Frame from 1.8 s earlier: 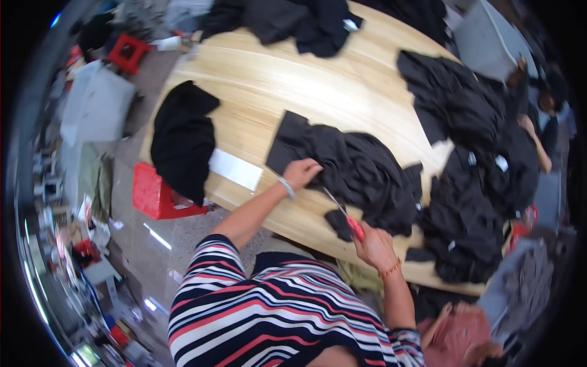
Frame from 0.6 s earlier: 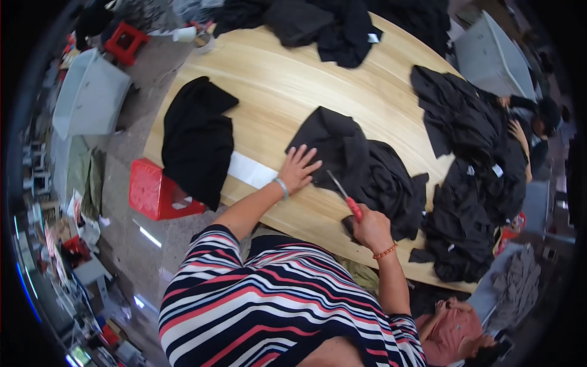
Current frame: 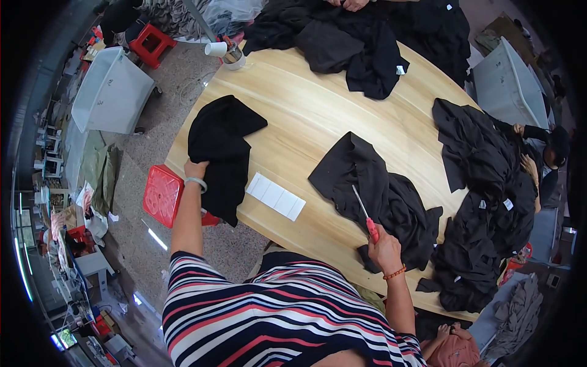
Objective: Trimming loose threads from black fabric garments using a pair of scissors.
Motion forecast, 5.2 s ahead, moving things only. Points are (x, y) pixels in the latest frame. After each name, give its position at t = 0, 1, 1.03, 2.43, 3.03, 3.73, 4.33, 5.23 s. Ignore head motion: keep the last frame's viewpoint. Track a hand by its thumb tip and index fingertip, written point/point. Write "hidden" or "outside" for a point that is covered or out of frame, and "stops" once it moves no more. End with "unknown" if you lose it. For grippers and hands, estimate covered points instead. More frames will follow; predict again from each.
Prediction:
red-handled thread trimming tool: (371, 226) (354, 242) (356, 243) (440, 261) (439, 271) (450, 259) (422, 214) (422, 216)
black garment: (222, 151) (256, 119) (256, 119) (256, 119) (256, 119) (256, 119) (345, 10) (342, 59)
dark grey garment: (472, 142) (472, 142) (472, 142) (472, 142) (471, 153) (445, 190) (419, 189) (419, 189)
left hand: (209, 160)/(194, 150) (326, 209)/(341, 189) (327, 209)/(341, 189) (400, 173)/(430, 149) (456, 144)/(470, 128) (395, 203)/(407, 192) (346, 36)/(324, 27) (365, 86)/(356, 80)
right hand: (371, 237)/(374, 226) (359, 255)/(360, 249) (360, 257)/(361, 250) (434, 266)/(443, 259) (436, 274)/(433, 274) (441, 262)/(445, 252) (415, 222)/(422, 210) (416, 223)/(423, 211)

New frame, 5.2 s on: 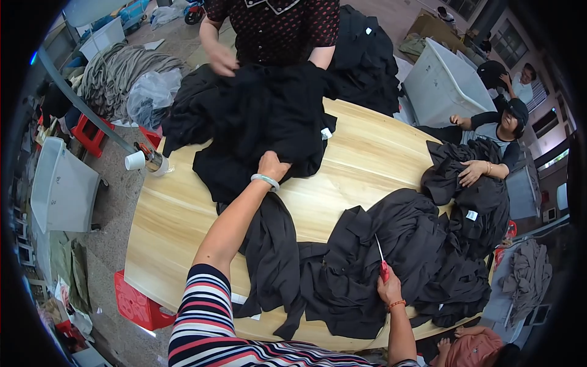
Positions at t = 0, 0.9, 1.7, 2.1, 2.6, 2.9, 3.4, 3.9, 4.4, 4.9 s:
black garment: (261, 133) (245, 133) (201, 189) (199, 189) (196, 185) (197, 185) (184, 193) (189, 181) (186, 190) (234, 170)
left hand: (288, 163)/(278, 158) (224, 142)/(214, 129) (178, 215)/(165, 210) (180, 218)/(165, 215) (181, 219)/(166, 215) (181, 220)/(166, 215) (174, 217)/(160, 215) (170, 216)/(155, 214) (156, 197)/(144, 194) (221, 154)/(212, 138)

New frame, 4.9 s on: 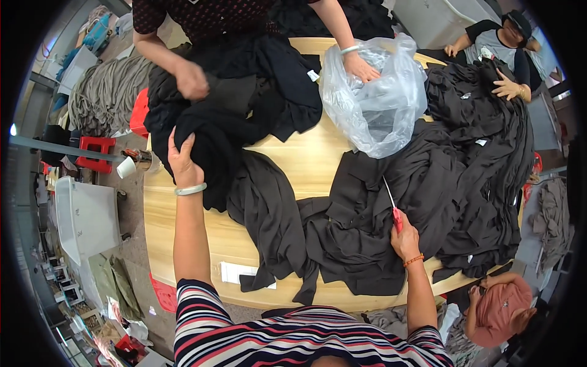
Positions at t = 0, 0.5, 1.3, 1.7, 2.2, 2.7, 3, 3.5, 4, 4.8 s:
red-handled thread trimming tool: (396, 216) (392, 217) (388, 220) (388, 219) (393, 216) (440, 249) (435, 259) (392, 278) (372, 290) (396, 279)
black garment: (206, 147) (220, 125) (223, 152) stops
clear plastic bag: (374, 96) (374, 96) (376, 111) (375, 112) (352, 97) (376, 143) stops
dark grey garment: (385, 206) (385, 206) (385, 206) (385, 206) (385, 206) (381, 223) (370, 220) (378, 212) (374, 209) (385, 213)
left hand: (192, 134)/(181, 122) (220, 91)/(205, 74) (358, 159)/(358, 147) (354, 152)/(352, 147) (312, 132)/(325, 113) (330, 253)/(336, 247) (287, 235)/(289, 225) (328, 231)/(323, 226) (328, 236)/(326, 230) (338, 235)/(337, 231)
right hand: (395, 225)/(397, 208) (391, 227)/(395, 211) (386, 230)/(391, 212) (386, 229)/(391, 211) (391, 227)/(397, 210) (429, 256)/(435, 243) (427, 268)/(432, 254) (392, 286)/(394, 272) (379, 301)/(377, 290) (395, 289)/(395, 276)

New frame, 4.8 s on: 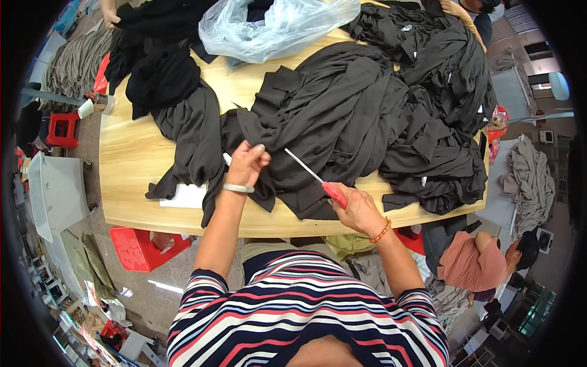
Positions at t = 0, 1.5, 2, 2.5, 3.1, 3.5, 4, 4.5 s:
red-handled thread trimming tool: (331, 190) (348, 195) (370, 171) (361, 172) (338, 177) (343, 170) (377, 184) (355, 227)
dark grey garment: (312, 119) (298, 131) (227, 129) (236, 142) (212, 155) (176, 138) (198, 143) (198, 143)
left hand: (263, 145)/(263, 141) (282, 167)/(285, 165) (107, 195)/(101, 177) (222, 189)/(221, 190) (148, 206)/(142, 179) (69, 147)/(68, 145) (330, 184)/(332, 165) (334, 163)/(333, 161)
right hand: (332, 203)/(329, 186) (346, 206)/(344, 190) (369, 184)/(367, 165) (356, 182)/(356, 166) (331, 190)/(333, 169) (336, 182)/(339, 162) (370, 195)/(378, 178) (362, 235)/(364, 223)

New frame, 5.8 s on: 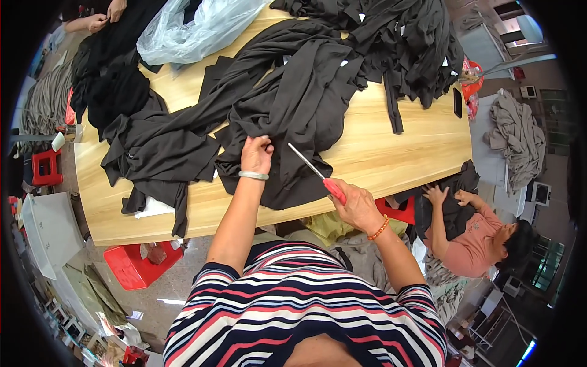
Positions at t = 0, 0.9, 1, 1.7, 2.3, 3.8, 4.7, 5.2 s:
red-handled thread trimming tool: (331, 186) (331, 183) (335, 181) (345, 142) (342, 117) (300, 171) (303, 183) (330, 143)
dark grey garment: (293, 106) (287, 111) (289, 107) (168, 113) (159, 135) stops
dark grey garment: (293, 183) (293, 183) (293, 183) (293, 183) (298, 154) (281, 116) (287, 126) (306, 137)
left hand: (265, 136)/(259, 132) (275, 145)/(276, 148) (280, 147)/(281, 150) (60, 133)/(64, 129) (250, 188)/(248, 180) (263, 177)/(263, 157) (261, 162)/(258, 130) (252, 192)/(262, 174)
right hand: (332, 197)/(331, 180) (335, 195)/(332, 181) (337, 193)/(333, 179) (341, 154)/(342, 141) (330, 132)/(341, 126) (305, 185)/(308, 174) (312, 195)/(314, 184) (328, 157)/(329, 136)

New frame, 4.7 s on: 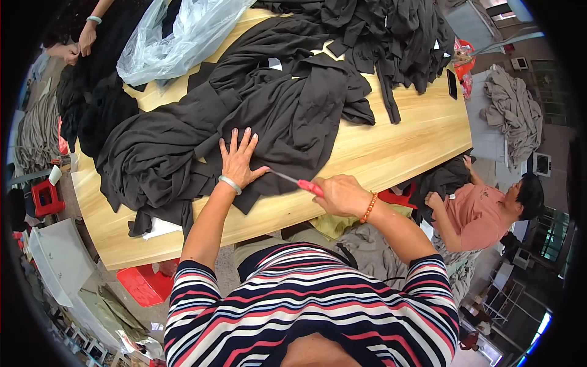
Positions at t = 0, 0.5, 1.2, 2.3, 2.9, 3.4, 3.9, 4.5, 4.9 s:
red-handled thread trimming tool: (307, 186) (330, 143) (334, 143) (372, 154) (362, 172) (321, 220) (337, 198) (340, 191) (343, 188)
dark grey garment: (284, 128) (305, 138) (177, 160) stops
dark grey garment: (261, 50) (261, 50) (254, 68) (329, 127) (321, 136) (316, 136) (317, 130) (311, 129) (311, 126)
left hand: (263, 167)/(256, 136) (258, 201)/(266, 182) (233, 90)/(222, 66) (286, 202)/(292, 185) (279, 188)/(272, 175) (274, 178)/(273, 177) (292, 149)/(280, 141) (290, 150)/(286, 153) (289, 152)/(287, 153)
right hand: (318, 198)/(319, 186) (330, 157)/(328, 136) (332, 156)/(333, 137) (364, 162)/(371, 149) (360, 183)/(361, 166) (328, 232)/(326, 221) (340, 208)/(340, 195) (342, 203)/(343, 187) (344, 198)/(341, 183)

